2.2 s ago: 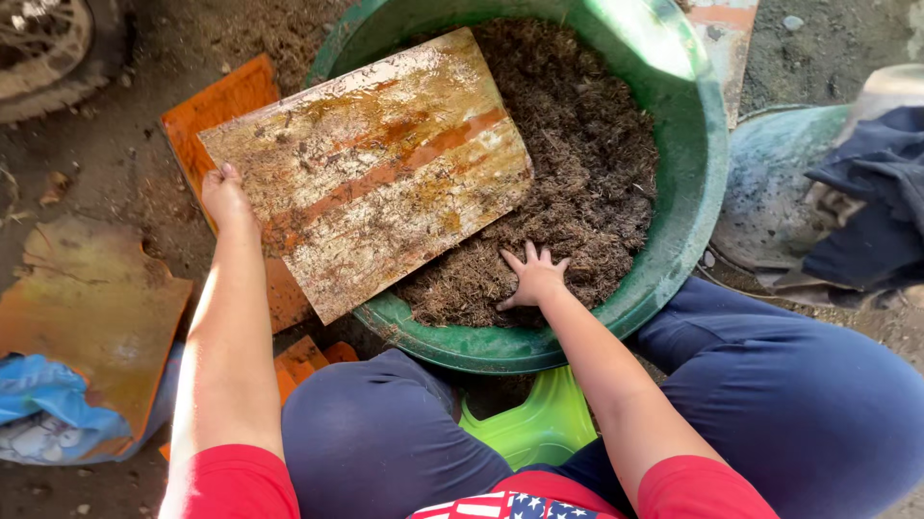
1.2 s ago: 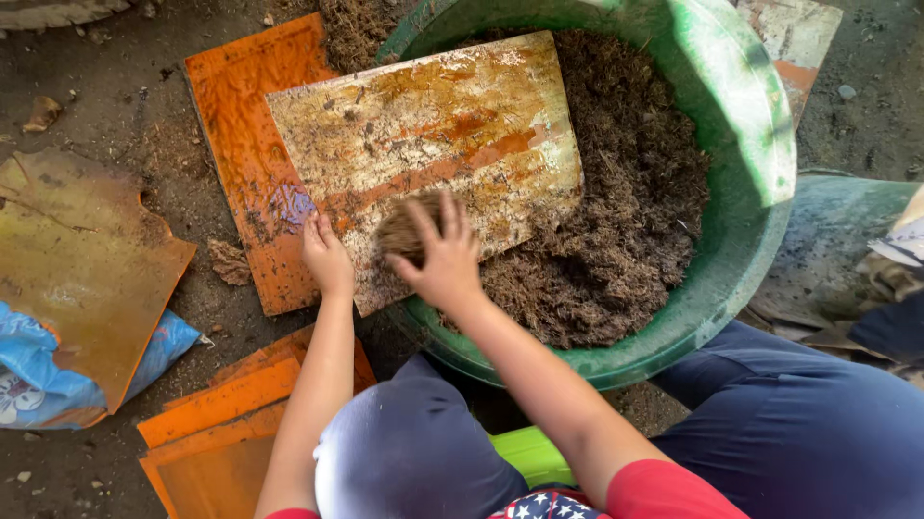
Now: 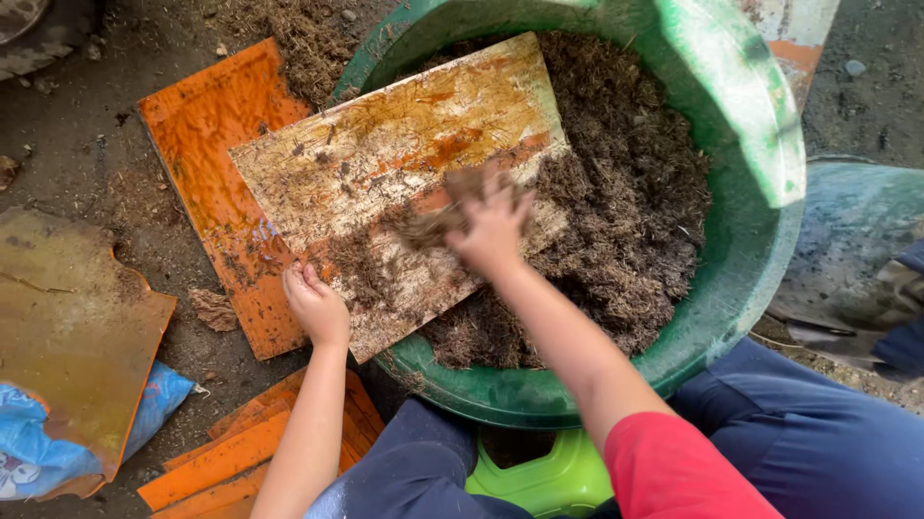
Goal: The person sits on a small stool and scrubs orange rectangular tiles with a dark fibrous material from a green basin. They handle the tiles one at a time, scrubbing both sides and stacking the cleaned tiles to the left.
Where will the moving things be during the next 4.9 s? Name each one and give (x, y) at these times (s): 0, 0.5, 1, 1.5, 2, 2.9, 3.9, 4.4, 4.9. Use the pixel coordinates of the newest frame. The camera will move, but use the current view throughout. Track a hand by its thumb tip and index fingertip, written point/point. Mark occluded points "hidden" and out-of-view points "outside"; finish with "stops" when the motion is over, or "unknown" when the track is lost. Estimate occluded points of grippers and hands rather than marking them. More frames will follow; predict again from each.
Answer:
orange rectangular tile with a worn white side: (410, 192) (408, 193) (408, 197) (418, 191) (419, 188) (412, 197) (405, 209) (430, 200) (439, 188)
clump of dark fibrous material: (462, 206) (421, 215) (477, 117) (632, 207) (576, 225) (425, 100) (537, 63) (382, 110) (390, 248)
left hand: (304, 268)/(297, 262) (308, 270)/(301, 269) (305, 273)/(301, 271) (317, 260)/(309, 251) (322, 252)/(317, 246) (313, 266)/(307, 262) (314, 265)/(313, 262) (325, 252)/(327, 250) (335, 246)/(337, 242)
right hand: (451, 232)/(453, 180) (361, 232)/(393, 180) (439, 119)/(449, 81) (582, 207)/(632, 171) (562, 242)/(596, 206) (405, 117)/(389, 90) (520, 59)/(529, 46) (368, 119)/(368, 97) (393, 263)/(371, 260)

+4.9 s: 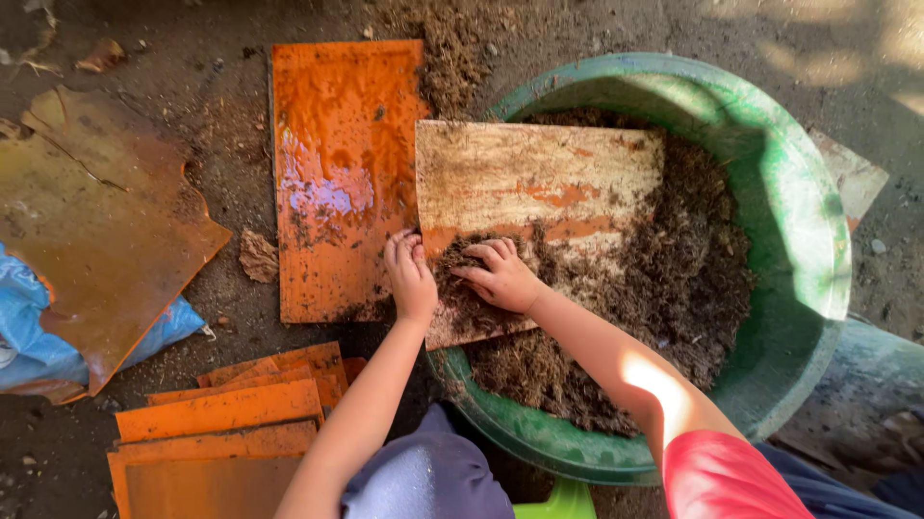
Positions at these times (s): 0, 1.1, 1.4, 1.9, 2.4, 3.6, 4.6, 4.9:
orange rectangular tile with a worn white side: (531, 226) (525, 231) (526, 228) (521, 225) (514, 223) (500, 228) (514, 229) (517, 230)
clump of dark fibrous material: (469, 264) (511, 138) (449, 205) (524, 273) (507, 319) (718, 270) (459, 140) (435, 229)
left hand: (417, 245)/(417, 241) (411, 245)/(413, 241) (404, 248)/(395, 234) (401, 239)/(398, 231) (409, 240)/(403, 235) (391, 252)/(387, 248) (407, 248)/(403, 241) (406, 245)/(399, 233)
right hand: (466, 279)/(450, 269) (492, 143)/(497, 120) (431, 217)/(425, 209) (510, 275)/(511, 267) (498, 323)/(490, 323) (655, 296)/(677, 252) (438, 171)/(437, 137) (423, 259)/(403, 230)

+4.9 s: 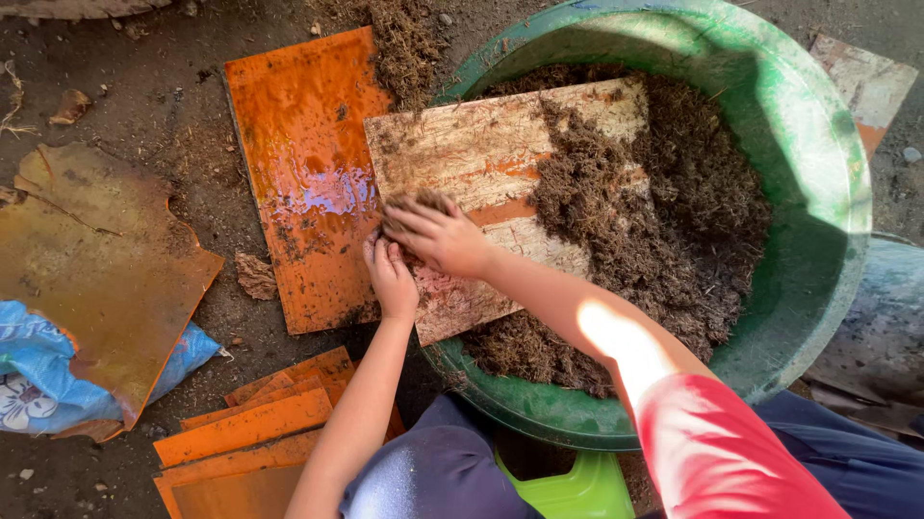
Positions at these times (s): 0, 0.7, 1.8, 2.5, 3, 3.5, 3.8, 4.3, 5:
orange rectangular tile with a worn white side: (504, 203) (494, 203) (474, 208) (496, 180) (458, 152) (405, 176) (399, 177) (416, 170) (752, 162)
clump of dark fibrous material: (416, 219) (642, 171) (665, 179) (590, 331) (581, 278) (527, 233) (584, 247) (508, 271) (635, 331)
left hand: (392, 239)/(385, 228) (394, 244)/(388, 244) (375, 245)/(370, 244) (393, 160)/(383, 153) (334, 119)/(322, 110) (265, 185)/(259, 188) (267, 189)/(256, 189) (284, 173)/(260, 172) (707, 57)/(702, 87)
right hand: (410, 251)/(383, 226) (612, 173)/(617, 148) (634, 170)/(647, 149) (542, 345)/(569, 291) (544, 281)/(560, 258) (495, 250)/(504, 221) (557, 236)/(573, 214) (486, 268)/(476, 250) (568, 344)/(596, 287)

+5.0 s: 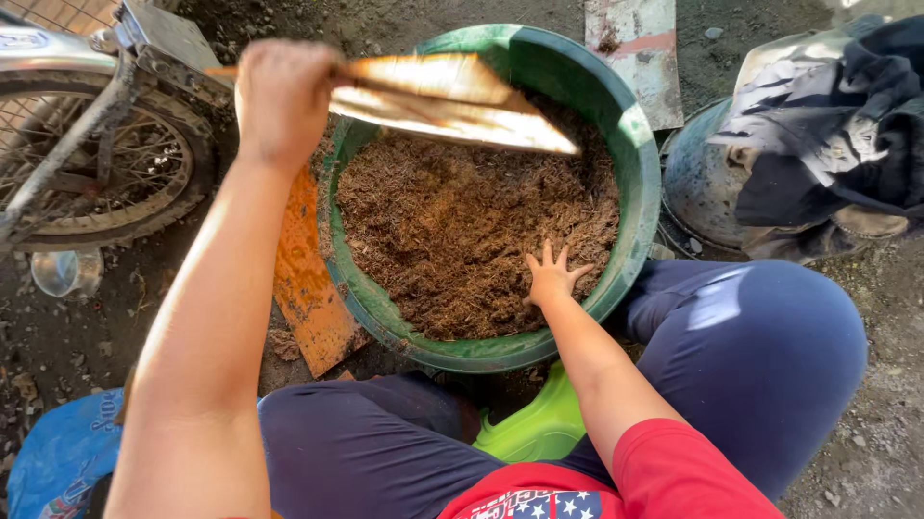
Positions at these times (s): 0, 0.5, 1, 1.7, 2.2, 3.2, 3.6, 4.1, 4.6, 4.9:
orange rectangular tile with a worn white side: (419, 101) (380, 248) (411, 253) (413, 255) (418, 267) stops
clump of dark fibrous material: (549, 265) (549, 265) (549, 265) (392, 275) (505, 170) (426, 242) (483, 184) (527, 180) (517, 197) (529, 182)
left hand: (327, 71)/(342, 83) (272, 286)/(296, 261) (313, 291)/(305, 293) (332, 297)/(329, 291) (348, 315)/(345, 311) (351, 322)/(342, 313) stops
right hand: (524, 305)/(528, 252) (529, 311)/(525, 256) (555, 293)/(544, 258) (379, 301)/(369, 271) (497, 174)/(511, 157) (434, 248)/(433, 238) (483, 190)/(490, 184) (524, 190)/(533, 185) (515, 201)/(525, 195) (523, 192)/(531, 186)

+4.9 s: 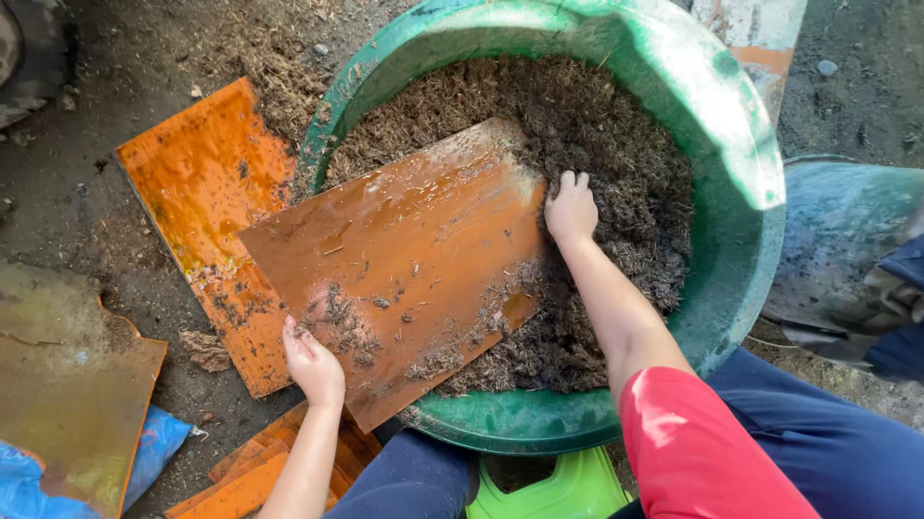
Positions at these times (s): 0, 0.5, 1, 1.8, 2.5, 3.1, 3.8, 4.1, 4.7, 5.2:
orange rectangular tile with a worn white side: (400, 268) (395, 273) (392, 277) (414, 252) (414, 248) (408, 251) (409, 254) (407, 254) (410, 255) (416, 262)
clump of dark fibrous material: (567, 187) (546, 150) (528, 141) (563, 230) (590, 296) (456, 308) (502, 287) (411, 314) (483, 287) (502, 182)
left hand: (305, 335)/(290, 319) (303, 340)/(288, 326) (305, 345)/(288, 331) (317, 306)/(300, 289) (317, 298)/(297, 284) (310, 311)/(293, 295) (308, 320)/(293, 305) (304, 322)/(289, 305) (310, 321)/(295, 304) (313, 328)/(297, 311)
right hand: (551, 193)/(563, 186) (537, 142)/(548, 139) (510, 136)/(520, 131) (558, 218)/(554, 220) (575, 317)/(604, 273) (433, 328)/(426, 296) (492, 289)/(496, 257) (404, 330)/(397, 297) (469, 294)/(481, 260) (489, 192)/(483, 166)

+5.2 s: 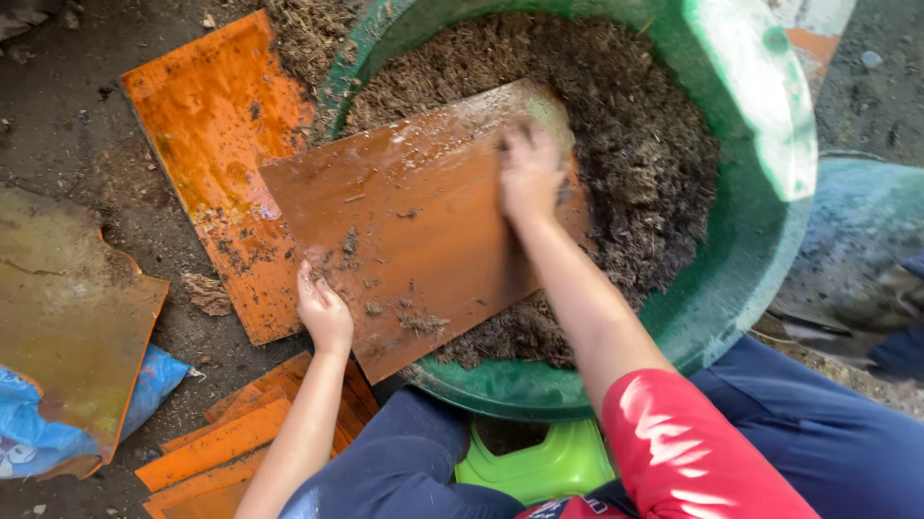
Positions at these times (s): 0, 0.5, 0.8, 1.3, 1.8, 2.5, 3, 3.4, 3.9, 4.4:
orange rectangular tile with a worn white side: (429, 223) (434, 226) (425, 233) (434, 231) (459, 222) (452, 224) (462, 211) (461, 213) stops
clump of dark fibrous material: (525, 148) (353, 193) (486, 91) (602, 131) (479, 55) (467, 44) (454, 149) (326, 162) (419, 288) (345, 134)
left hand: (321, 280)/(305, 261) (325, 284)/(309, 263) (319, 295)/(304, 275) (329, 283)/(314, 261) (354, 265)/(335, 242) (369, 269)/(350, 246) (369, 250)/(347, 222) (366, 249)/(347, 222) (356, 250)/(348, 232) (353, 255)/(346, 238)
right hand: (511, 157)/(508, 129) (338, 219)/(314, 179) (468, 95)/(465, 56) (584, 143)/(577, 105) (431, 92)/(478, 21) (453, 61)/outside (422, 110)/(452, 72) (312, 181)/(282, 139) (416, 312)/(392, 288) (344, 148)/(325, 114)

